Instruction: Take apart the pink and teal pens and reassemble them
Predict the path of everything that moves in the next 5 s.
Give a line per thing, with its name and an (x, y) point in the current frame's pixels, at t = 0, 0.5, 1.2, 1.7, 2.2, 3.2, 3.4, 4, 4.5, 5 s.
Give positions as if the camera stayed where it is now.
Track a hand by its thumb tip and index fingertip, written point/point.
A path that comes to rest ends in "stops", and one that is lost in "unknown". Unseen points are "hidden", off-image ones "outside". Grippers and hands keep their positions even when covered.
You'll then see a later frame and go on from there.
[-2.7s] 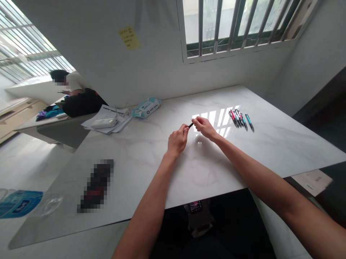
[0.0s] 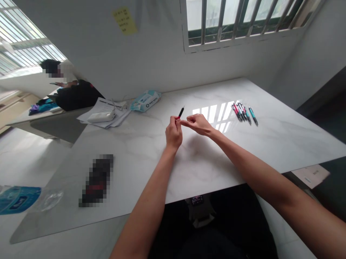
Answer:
pink pen barrel: (177, 119) (186, 127) (186, 127) (185, 127) (186, 127) (186, 127) (186, 127) (186, 127) (185, 127) (169, 122)
black pen grip: (181, 112) (189, 116) (186, 121) (185, 116) (185, 117) (185, 117) (186, 116) (186, 115) (198, 102) (193, 127)
thin pen refill: hidden hidden hidden hidden hidden hidden hidden hidden (186, 116) (165, 112)
left hand: (178, 119)/(180, 120) (189, 130)/(189, 128) (190, 134)/(185, 132) (190, 133)/(185, 131) (192, 133)/(185, 130) (192, 132)/(184, 131) (192, 132)/(184, 131) (192, 132)/(184, 131) (192, 132)/(184, 131) (179, 126)/(171, 126)
right hand: (179, 122)/(192, 126) (179, 118)/(192, 126) (184, 116)/(189, 120) (183, 120)/(182, 113) (184, 120)/(182, 112) (185, 121)/(182, 112) (185, 121)/(182, 112) (185, 120)/(184, 112) (192, 107)/(192, 98) (192, 133)/(188, 122)

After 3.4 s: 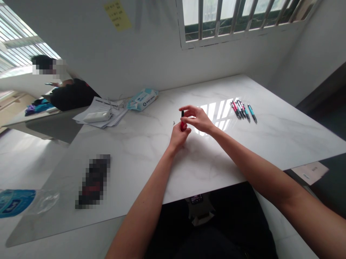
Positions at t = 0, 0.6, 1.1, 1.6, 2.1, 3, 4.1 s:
pink pen barrel: (183, 126) (184, 125) (183, 126) (166, 121) (161, 122) (170, 123) (156, 121)
black pen grip: (183, 115) (183, 114) (195, 100) (191, 126) (179, 124) hidden (173, 125)
thin pen refill: hidden hidden (183, 115) (161, 111) (156, 112) (170, 113) (179, 128)
left hand: (189, 131)/(182, 130) (189, 131)/(182, 130) (189, 131)/(181, 130) (176, 125)/(168, 126) (170, 123)/(162, 125) (178, 127)/(172, 128) (167, 119)/(163, 117)
right hand: (182, 120)/(179, 111) (182, 118)/(181, 110) (189, 106)/(189, 96) (190, 132)/(186, 121) (182, 129)/(176, 116) (174, 117)/(172, 116) (180, 128)/(177, 126)

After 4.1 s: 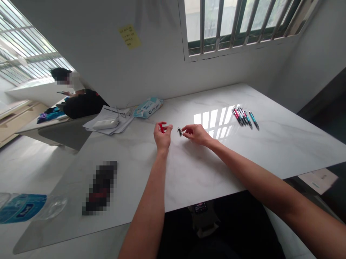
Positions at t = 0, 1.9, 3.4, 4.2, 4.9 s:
pink pen barrel: (162, 127) (171, 124) (190, 126) (191, 129) (183, 132)
left hand: (173, 125)/(169, 124) (173, 121)/(179, 121) (176, 128)/(175, 128) (178, 135)/(180, 134) (177, 135)/(179, 132)
right hand: (184, 134)/(182, 132) (177, 133)/(180, 131) (192, 127)/(192, 126) (190, 128)/(191, 131) (184, 134)/(182, 135)

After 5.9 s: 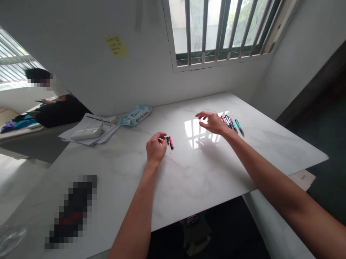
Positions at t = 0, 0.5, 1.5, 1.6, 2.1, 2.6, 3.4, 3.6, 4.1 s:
pink pen barrel: (224, 122) (225, 122) (175, 137) (175, 137) (174, 138) (167, 137) (157, 137) (164, 136) (171, 141)
black pen grip: hidden hidden (181, 133) (181, 133) (178, 132) (170, 130) (157, 128) (166, 128) (175, 132)
small silver pen tip: hidden hidden hidden hidden (181, 128) (185, 123) (177, 136) (176, 137) hidden
left hand: (163, 141)/(167, 136) (166, 140)/(171, 136) (177, 137)/(178, 136) stops
right hand: (201, 122)/(196, 118) (224, 123)/(225, 119) (177, 127)/(190, 134) (177, 126)/(190, 134) (179, 126)/(181, 128) (184, 125)/(184, 122) (180, 135)/(176, 133) (177, 135)/(180, 133) (173, 139)/(184, 139)

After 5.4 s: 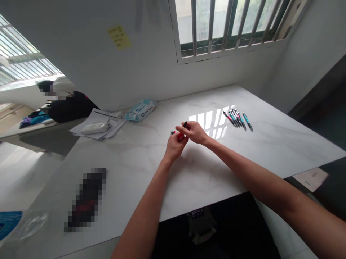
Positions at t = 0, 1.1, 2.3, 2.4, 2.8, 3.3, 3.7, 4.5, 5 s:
pink pen barrel: (182, 135) (181, 135) (184, 136) (184, 136) (172, 132) (171, 132) (173, 132) (166, 131) (159, 131)
black pen grip: (185, 125) (181, 125) (188, 111) (194, 105) (191, 128) (187, 130) stops
thin pen refill: hidden hidden (185, 123) (187, 125) (170, 119) (170, 119) (171, 120) (182, 121) (189, 133)
left hand: (188, 137)/(179, 141) (193, 139)/(180, 140) (195, 140)/(184, 141) (196, 140)/(184, 141) (186, 134)/(174, 136) (184, 134)/(173, 136) (185, 133)/(176, 135) (177, 128)/(175, 128) (168, 126)/(169, 126)
right hand: (174, 128)/(186, 133) (181, 127)/(177, 118) (188, 113)/(187, 102) (191, 109)/(192, 98) (191, 132)/(188, 127) (188, 135)/(183, 123) (183, 130)/(181, 123) (181, 123)/(181, 122) (187, 132)/(183, 129)

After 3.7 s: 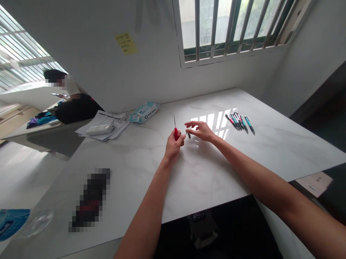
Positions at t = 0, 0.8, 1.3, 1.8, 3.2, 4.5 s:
pink pen barrel: (176, 134) (169, 133) (163, 133) (175, 135) (178, 129) (194, 121)
thin pen refill: (175, 122) (186, 123) (192, 135) (194, 137) (192, 138) (191, 141)
left hand: (188, 135)/(179, 137) (180, 130)/(179, 130) (172, 128)/(172, 128) (182, 135)/(181, 135) (178, 129)/(181, 128) (186, 131)/(183, 129)
right hand: (186, 132)/(184, 125) (185, 125)/(184, 125) (190, 134)/(186, 131) (196, 134)/(193, 134) (193, 134)/(190, 133) (198, 120)/(199, 120)

